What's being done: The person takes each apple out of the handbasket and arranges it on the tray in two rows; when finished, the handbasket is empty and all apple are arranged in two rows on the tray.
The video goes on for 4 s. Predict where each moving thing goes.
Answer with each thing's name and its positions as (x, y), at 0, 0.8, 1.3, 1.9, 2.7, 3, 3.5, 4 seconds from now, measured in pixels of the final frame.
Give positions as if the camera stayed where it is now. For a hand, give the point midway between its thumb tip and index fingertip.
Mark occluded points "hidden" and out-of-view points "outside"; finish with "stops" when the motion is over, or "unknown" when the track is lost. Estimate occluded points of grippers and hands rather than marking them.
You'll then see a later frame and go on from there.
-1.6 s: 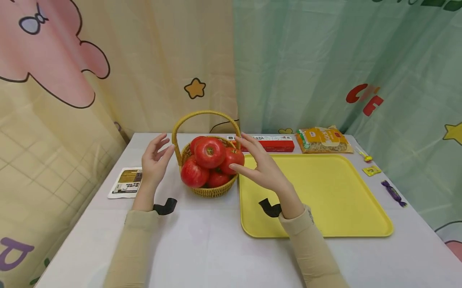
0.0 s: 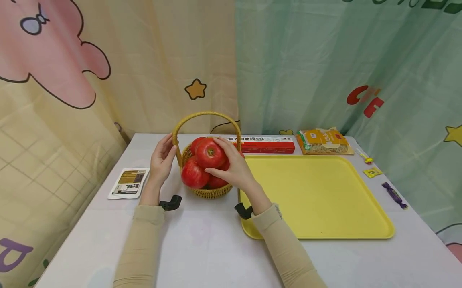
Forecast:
red apple: (210, 153) (209, 154) (233, 143) (261, 145) (257, 159) stops
right hand: (207, 154) (207, 154) (231, 143) (259, 142) (255, 156) (254, 156) (256, 151) (250, 142)

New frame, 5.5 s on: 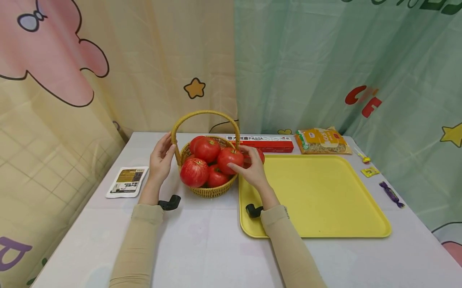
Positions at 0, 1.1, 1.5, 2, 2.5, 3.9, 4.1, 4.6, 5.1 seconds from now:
red apple: (230, 161) (230, 161) (231, 161) (232, 161) (263, 151) (283, 158) stops
right hand: (232, 155) (229, 158) (229, 158) (231, 158) (264, 147) (288, 148) (291, 140) (267, 133) (223, 149)

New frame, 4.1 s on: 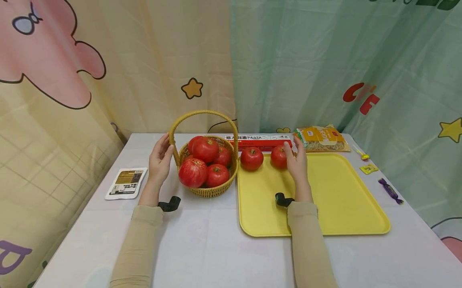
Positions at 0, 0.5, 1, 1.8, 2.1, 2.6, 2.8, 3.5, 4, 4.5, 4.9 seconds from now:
right hand: (289, 139) (265, 132) (221, 149) (195, 170) (191, 174) (189, 175) stops

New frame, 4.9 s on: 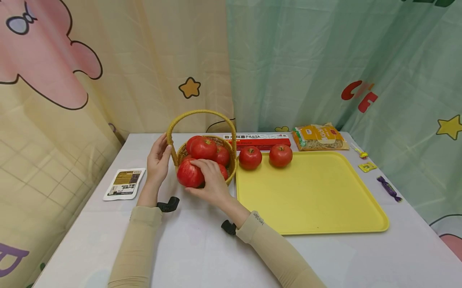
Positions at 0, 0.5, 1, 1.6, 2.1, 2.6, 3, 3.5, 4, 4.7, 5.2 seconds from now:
red apple with yellow streaks: (191, 172) (191, 172) (192, 172) (215, 157) (261, 137) (307, 141) (312, 152) stops
right hand: (186, 176) (185, 177) (187, 173) (215, 153) (268, 133) (317, 134) (323, 144) (326, 147) (322, 145) (286, 124) (244, 126)

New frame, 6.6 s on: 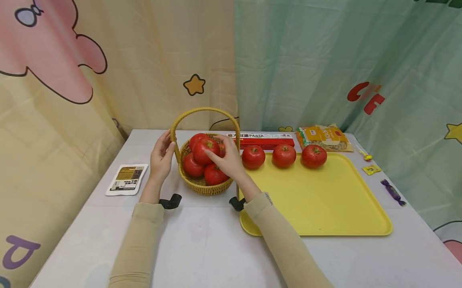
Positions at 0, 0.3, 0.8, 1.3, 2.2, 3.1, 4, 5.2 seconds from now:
red apple: (206, 151) (206, 151) (206, 150) (205, 151) (205, 150) (211, 150) (300, 136) (347, 161)
right hand: (207, 144) (206, 145) (202, 146) (201, 147) (202, 148) (210, 147) (299, 133) (350, 158)

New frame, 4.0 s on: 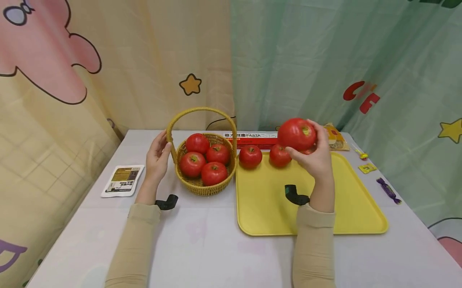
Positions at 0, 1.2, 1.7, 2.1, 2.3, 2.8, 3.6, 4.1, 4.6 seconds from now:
red apple: (297, 136) (343, 160) (340, 157) stops
right hand: (296, 133) (346, 157) (342, 153) (345, 152) (353, 147) (317, 119) (232, 146) (216, 158) (214, 163)

